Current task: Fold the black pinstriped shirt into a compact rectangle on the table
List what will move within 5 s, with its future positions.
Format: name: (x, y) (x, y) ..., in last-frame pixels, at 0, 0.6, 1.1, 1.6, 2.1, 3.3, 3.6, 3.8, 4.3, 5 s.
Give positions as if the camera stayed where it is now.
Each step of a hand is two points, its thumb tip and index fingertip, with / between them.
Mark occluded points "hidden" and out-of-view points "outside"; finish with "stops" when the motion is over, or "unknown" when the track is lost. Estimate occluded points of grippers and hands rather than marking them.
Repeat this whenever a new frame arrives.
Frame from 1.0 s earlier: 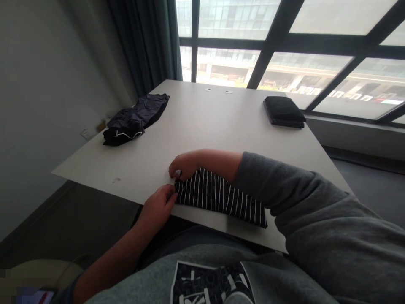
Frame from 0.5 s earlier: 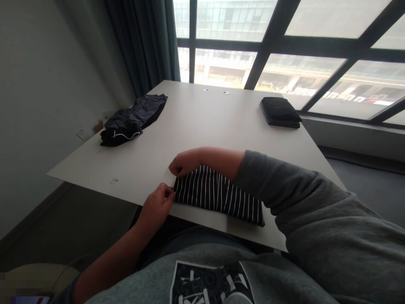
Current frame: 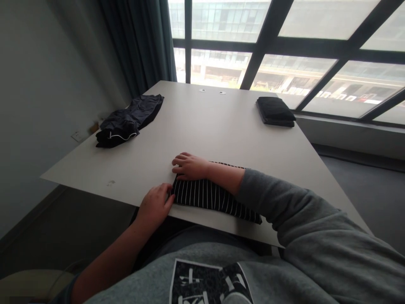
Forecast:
black pinstriped shirt: (214, 195) (214, 188) (214, 188) (211, 192) (212, 191) (211, 186) (211, 186) (211, 186) (216, 192) (211, 183)
left hand: (171, 194)/(171, 192) (187, 190)/(185, 175) (240, 177)/(251, 182) (251, 187)/(252, 191) (257, 185)/(256, 184) (182, 177)/(180, 165) (179, 176)/(181, 165) (181, 178)/(183, 168) (181, 182)/(183, 173) (177, 186)/(176, 177)
right hand: (177, 178)/(174, 172) (230, 204)/(228, 186) (253, 209)/(260, 214) (255, 208)/(253, 212) (259, 209)/(257, 207) (232, 186)/(239, 171) (240, 188)/(243, 175) (243, 190)/(240, 176) (250, 195)/(245, 179) (245, 167)/(231, 158)

